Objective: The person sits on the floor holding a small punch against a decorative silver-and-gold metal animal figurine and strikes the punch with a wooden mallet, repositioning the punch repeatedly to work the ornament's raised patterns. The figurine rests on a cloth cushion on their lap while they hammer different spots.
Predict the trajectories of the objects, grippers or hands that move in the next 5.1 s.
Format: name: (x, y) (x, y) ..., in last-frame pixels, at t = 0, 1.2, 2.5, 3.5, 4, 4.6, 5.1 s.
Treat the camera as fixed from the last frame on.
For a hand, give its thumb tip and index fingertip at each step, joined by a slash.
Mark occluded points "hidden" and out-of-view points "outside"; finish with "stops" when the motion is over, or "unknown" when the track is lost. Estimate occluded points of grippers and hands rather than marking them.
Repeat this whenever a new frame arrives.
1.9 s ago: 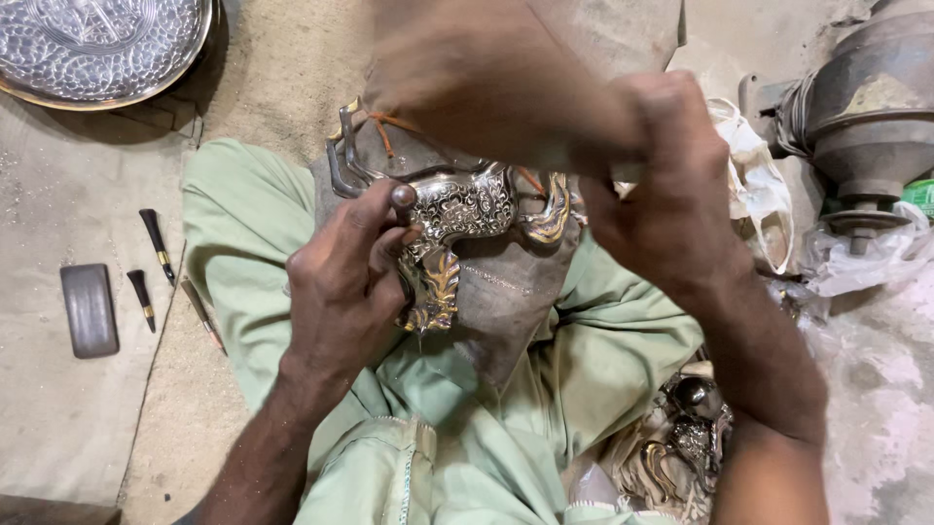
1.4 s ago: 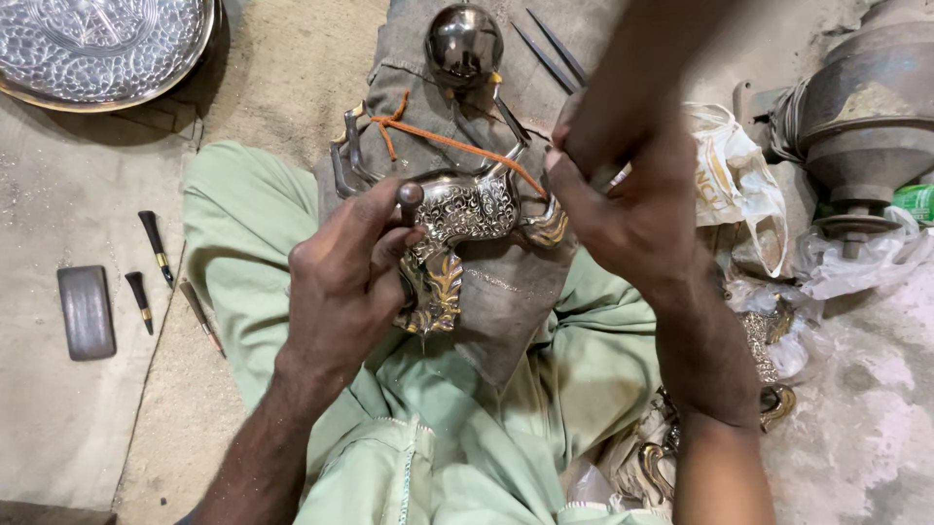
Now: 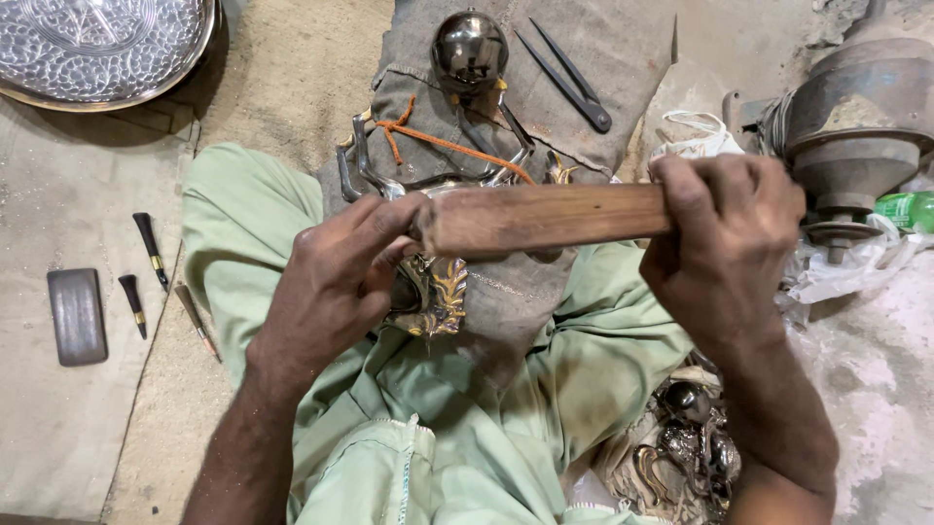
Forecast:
wooden bar mallet: (591, 213) (514, 134) (596, 146) (630, 114) (605, 176) (607, 180) (580, 181)
left hand: (375, 263)/(417, 202) (400, 237)/(421, 191) (411, 224)/(422, 172) (409, 225)/(412, 179) (411, 228)/(414, 180) (403, 223)/(411, 174) (401, 220)/(406, 180)
right hand: (675, 199)/(658, 159) (577, 183)/(590, 150) (629, 148)/(651, 107) (647, 167)/(675, 115) (681, 167)/(673, 146) (677, 168)/(679, 156) (674, 165)/(667, 144)

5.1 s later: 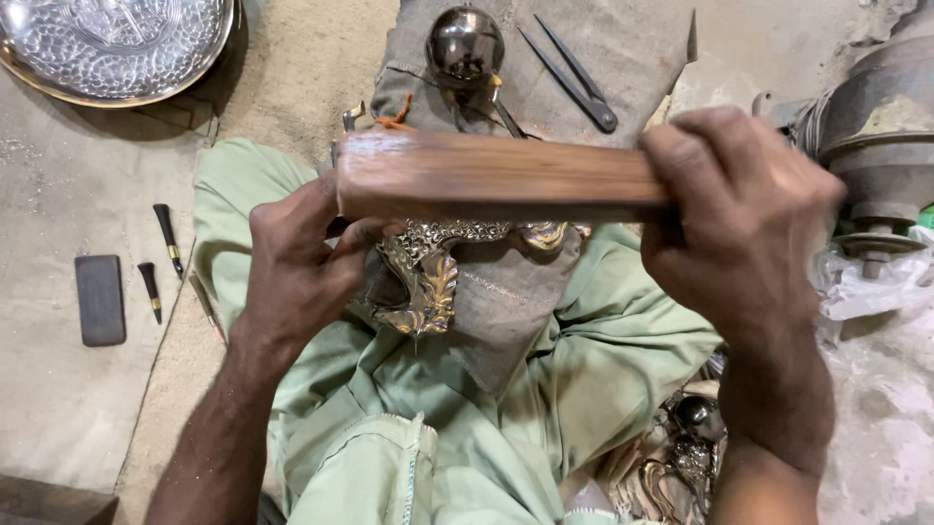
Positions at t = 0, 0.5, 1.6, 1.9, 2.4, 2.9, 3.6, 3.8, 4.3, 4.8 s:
wooden bar mallet: (562, 181) (593, 130) (637, 94) (575, 170) (555, 117) (623, 27) (564, 71) outside (612, 54) (583, 200)
small steel punch: (383, 201) (382, 194) (377, 188) (381, 193) (377, 163) (380, 163) (371, 170) (369, 171) (368, 172) (354, 189)
left hand: (381, 216)/(382, 176) (377, 216)/(383, 162) (371, 207)/(385, 155) (387, 223)/(381, 165) (372, 200)/(377, 130) (368, 198)/(381, 130) (372, 196)/(368, 136) (378, 199)/(371, 147) (356, 208)/(377, 143) (327, 222)/(361, 167)
right hand: (663, 166)/(651, 143) (639, 174)/(656, 141) (632, 173)/(684, 124) (654, 177)/(647, 146) (583, 185)/(623, 127) (616, 110)/(650, 80) (643, 120)/(642, 85) (613, 98)/(632, 82) (634, 125)/(644, 93) (687, 201)/(676, 153)

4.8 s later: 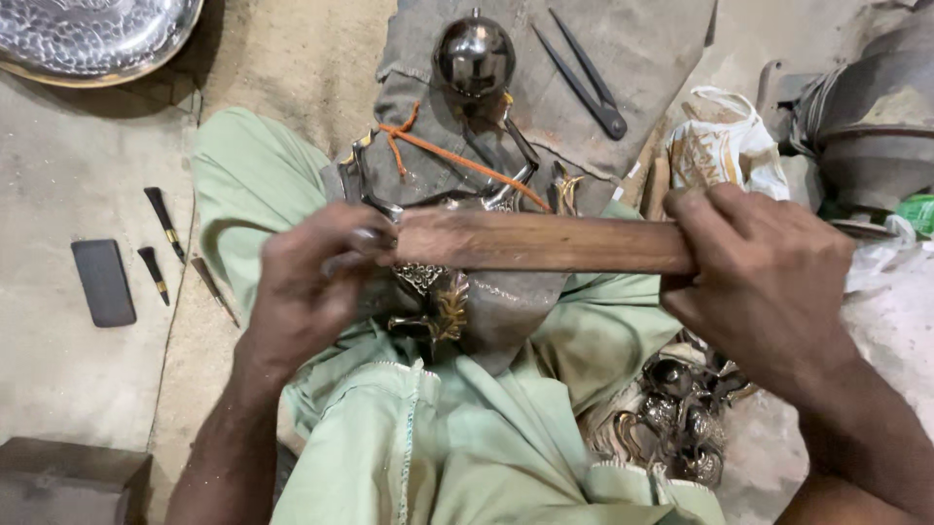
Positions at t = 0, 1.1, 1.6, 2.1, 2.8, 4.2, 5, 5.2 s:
wooden bar mallet: (591, 244) (553, 143) (503, 165) (511, 159) (500, 181) (473, 169) (502, 113) (593, 98)
small steel punch: (376, 241) (428, 207) (427, 212) (424, 211) hidden (429, 225) (422, 204) (421, 201)
left hand: (350, 267)/(384, 226) (424, 231)/(420, 165) (427, 228)/(426, 177) (426, 235)/(407, 172) (431, 237)/(422, 196) (439, 245)/(421, 197) (432, 233)/(410, 169) (429, 229)/(409, 166)
right hand: (688, 255)/(684, 213) (606, 193)/(621, 146) (611, 186)/(577, 132) (630, 177)/(586, 112) (625, 192)/(576, 129) (604, 228)/(585, 149) (610, 172)/(602, 106) (589, 176)/(610, 100)

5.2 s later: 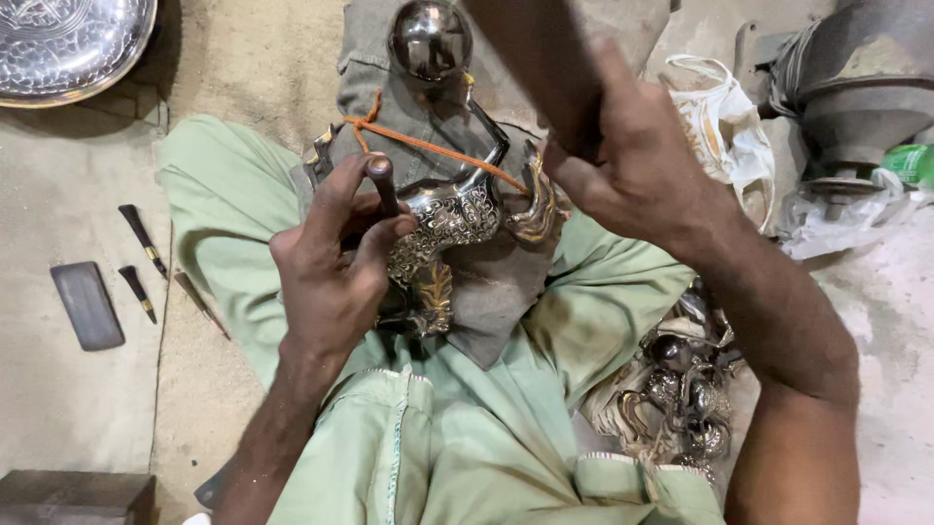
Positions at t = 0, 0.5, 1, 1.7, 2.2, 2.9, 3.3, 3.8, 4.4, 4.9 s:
wooden bar mallet: (552, 66) (534, 66) (575, 69) (495, 64) (449, 100) (519, 19) (464, 124) (470, 107) (475, 143) (404, 133)
small steel punch: (385, 188) (384, 185) (382, 180) (372, 184) (375, 175) (372, 178) (375, 182) (375, 181) (331, 195) (346, 201)
left hand: (397, 217)/(367, 152) (397, 216)/(366, 146) (390, 218)/(368, 145) (390, 215)/(361, 146) (370, 214)/(352, 129) (391, 211)/(352, 136) (374, 209)/(361, 138) (375, 219)/(357, 140) (356, 210)/(310, 148) (367, 217)/(317, 166)
right hand: (556, 148)/(569, 66) (581, 142)/(574, 63) (571, 148)/(594, 71) (583, 156)/(585, 65) (554, 158)/(518, 88) (545, 108)/(567, 46) (587, 148)/(543, 93) (576, 151)/(564, 100) (591, 174)/(552, 100) (541, 136)/(486, 65)

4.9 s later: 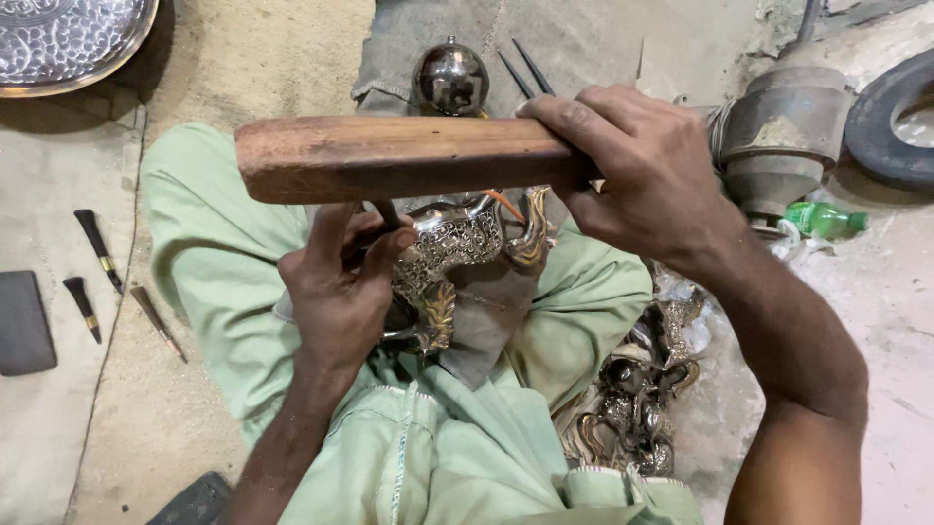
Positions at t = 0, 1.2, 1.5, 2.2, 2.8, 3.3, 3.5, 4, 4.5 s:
wooden bar mallet: (452, 156) (499, 68) (487, 154) (477, 142) (488, 145) (541, 149) (557, 151) (564, 141) (548, 135)
small steel punch: (388, 214) (386, 202) (390, 208) (396, 203) (397, 203) (395, 203) (397, 204) (396, 197) (394, 196)
left hand: (403, 231)/(368, 180) (405, 234)/(362, 167) (394, 234)/(367, 167) (393, 239)/(375, 164) (393, 237)/(382, 162) stops
right hand: (569, 169)/(538, 107) (583, 160)/(564, 89) (600, 183)/(571, 125) (577, 180)/(553, 119) (605, 181)/(576, 123) (628, 155)/(608, 114) (635, 161)/(618, 116) (648, 155)/(626, 110) (647, 149)/(619, 100)

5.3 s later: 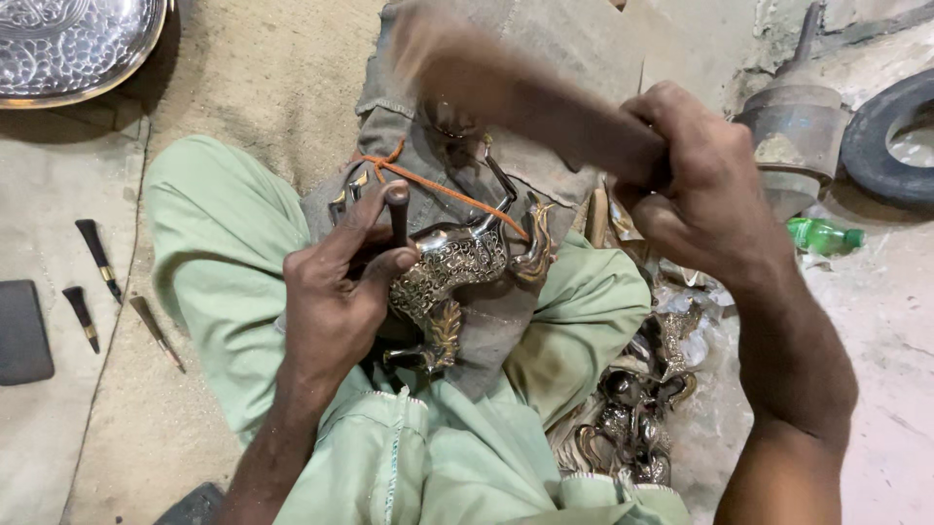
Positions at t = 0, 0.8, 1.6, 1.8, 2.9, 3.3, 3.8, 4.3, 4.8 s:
wooden bar mallet: (562, 117) (588, 87) (549, 195) (605, 123) (547, 245) (617, 213) (580, 298) (563, 284) (546, 282)
small steel punch: (398, 220) (396, 225) (397, 238) (395, 235) (359, 238) (346, 240) (496, 277) stops
left hand: (412, 256)/(391, 182) (401, 259)/(390, 190) (383, 263)/(389, 193) (395, 263)/(390, 198) (390, 272)/(386, 225) (376, 283)/(356, 216) (464, 294)/(514, 270) (470, 304)/(511, 275) (459, 297)/(509, 277)
right hand: (622, 171)/(622, 119) (630, 197)/(631, 151) (617, 204)/(618, 164) (618, 208)/(625, 151) (635, 246)/(626, 205) (570, 297)/(604, 254) (546, 339)/(575, 327) (548, 319)/(572, 300) (554, 317)/(583, 295)

